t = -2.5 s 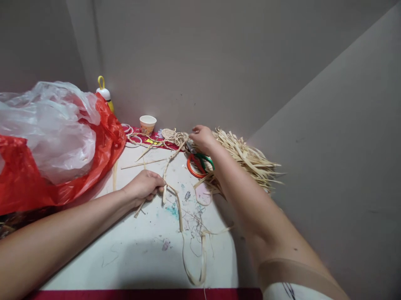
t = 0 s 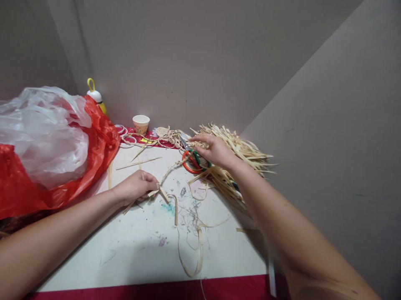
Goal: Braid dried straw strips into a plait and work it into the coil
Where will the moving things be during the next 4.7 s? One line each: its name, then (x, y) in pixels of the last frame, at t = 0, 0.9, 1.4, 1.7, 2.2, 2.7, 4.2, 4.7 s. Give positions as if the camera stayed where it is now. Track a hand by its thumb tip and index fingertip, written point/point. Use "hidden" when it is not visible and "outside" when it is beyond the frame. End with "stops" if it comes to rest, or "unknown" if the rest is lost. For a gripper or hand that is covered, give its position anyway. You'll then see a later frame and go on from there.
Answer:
braided straw plait: (175, 166) (175, 169) (168, 158) (162, 159) (161, 154) (165, 155) (170, 151) (176, 156)
left hand: (163, 187)/(156, 191) (161, 191)/(155, 195) (161, 189)/(156, 193) (162, 184)/(157, 188) (164, 175)/(162, 181) (169, 182)/(167, 186) (172, 182)/(169, 187) (173, 185)/(172, 188)
right hand: (196, 148)/(188, 142) (201, 151)/(195, 150) (193, 150)/(193, 149) (191, 162)/(189, 157) (181, 175)/(180, 172) (173, 185)/(177, 183) (174, 188)/(176, 182) (179, 189)/(180, 187)

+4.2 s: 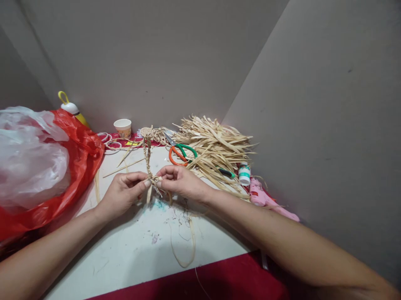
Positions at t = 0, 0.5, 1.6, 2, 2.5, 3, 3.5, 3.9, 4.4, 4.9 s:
braided straw plait: (147, 152) (153, 155) (152, 154) (142, 153) (146, 168) (155, 157) (160, 139) (149, 156) (149, 164) (155, 163)
left hand: (152, 181)/(152, 186) (154, 184)/(155, 187) (149, 182)/(152, 183) (142, 175)/(139, 179) (133, 168)/(133, 168) (136, 170)/(139, 170) (143, 175)/(143, 176) (145, 176)/(143, 178) (149, 183)/(146, 187) (153, 186)/(152, 193)
right hand: (156, 187)/(158, 180) (160, 187)/(162, 185) (158, 190)/(163, 187) (164, 190)/(170, 183) (181, 173)/(184, 172) (192, 159)/(194, 158) (194, 103)/(194, 102) (154, 158)/(139, 156) (153, 165)/(147, 163) (153, 160)/(152, 162)

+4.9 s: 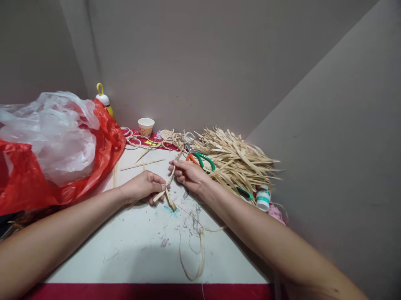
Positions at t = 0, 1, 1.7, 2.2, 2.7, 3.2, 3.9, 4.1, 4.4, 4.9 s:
braided straw plait: (175, 165) (184, 171) (185, 172) (189, 171) (188, 172) (190, 164) (170, 170) (173, 174) (174, 175) (174, 162)
left hand: (171, 188)/(168, 194) (172, 197)/(167, 205) (173, 201)/(163, 210) (173, 200)/(168, 209) (173, 206)/(159, 210) (174, 196)/(168, 205) (170, 184)/(165, 189) (171, 185)/(167, 189) (172, 188)/(171, 194) (174, 187)/(167, 193)
right hand: (172, 161)/(171, 163) (191, 149)/(186, 154) (195, 149)/(194, 150) (203, 143)/(201, 146) (197, 146)/(201, 148) (203, 142)/(204, 143) (174, 172)/(164, 168) (171, 176)/(169, 176) (176, 177)/(173, 178) (181, 169)/(182, 178)

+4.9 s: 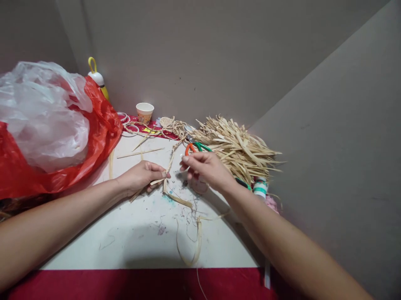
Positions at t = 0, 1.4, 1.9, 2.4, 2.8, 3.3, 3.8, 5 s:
braided straw plait: (174, 151) (180, 152) (200, 118) (199, 108) (175, 129) (175, 126) (179, 121) (179, 152)
left hand: (173, 176)/(166, 183) (174, 171)/(170, 177) (177, 154)/(175, 157) (172, 135)/(171, 136) (162, 138)/(162, 140) (167, 135)/(167, 133) (171, 131)/(169, 127) (170, 126)/(169, 126)
right hand: (181, 158)/(181, 167) (183, 142)/(182, 146) (192, 125)/(190, 133) (189, 121)/(185, 127) (178, 135)/(172, 133) (182, 127)/(180, 132) (185, 122)/(182, 122) (177, 146)/(176, 137)

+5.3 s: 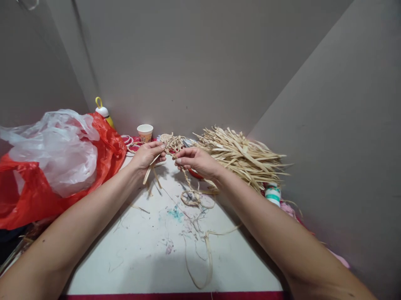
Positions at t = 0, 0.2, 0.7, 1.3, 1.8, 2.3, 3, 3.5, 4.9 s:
braided straw plait: (185, 172) (185, 175) (178, 157) (173, 159) (177, 161) (174, 158) (190, 155) (187, 156) (182, 165)
left hand: (167, 147)/(165, 147) (168, 148)/(166, 147) (167, 150)/(165, 149) (171, 157)/(170, 156) (169, 155)/(167, 155) (172, 159)/(171, 157) (176, 174)/(179, 169) (179, 174)/(178, 172) (179, 165)/(178, 169)
right hand: (176, 162)/(176, 159) (175, 165)/(176, 163) (177, 160)/(178, 157) (172, 164)/(175, 162) (179, 168)/(180, 164) (173, 164)/(175, 159) (189, 152)/(192, 156) (188, 153)/(191, 159) (181, 166)/(185, 170)

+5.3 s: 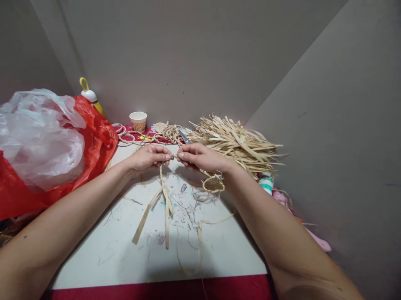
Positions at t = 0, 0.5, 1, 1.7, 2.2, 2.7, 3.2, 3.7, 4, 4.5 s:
braided straw plait: (177, 157) (176, 159) (176, 161) (175, 163) (175, 165) (181, 145) (194, 134) (176, 133) (177, 146) (178, 148)
left hand: (173, 158)/(173, 159) (173, 161)/(172, 164) (175, 161)/(170, 166) (176, 164)/(174, 167) (176, 166)/(173, 170) (162, 151)/(159, 155) (159, 147)/(154, 152) (163, 147)/(160, 149) (173, 153)/(172, 159) (174, 153)/(177, 161)
right hand: (175, 156)/(182, 163) (177, 159)/(178, 163) (177, 163)/(175, 162) (178, 166)/(178, 164) (178, 169)/(175, 167) (195, 157)/(186, 143) (213, 136)/(211, 128) (176, 145)/(176, 153) (177, 141)/(179, 147) (177, 143)/(177, 148)

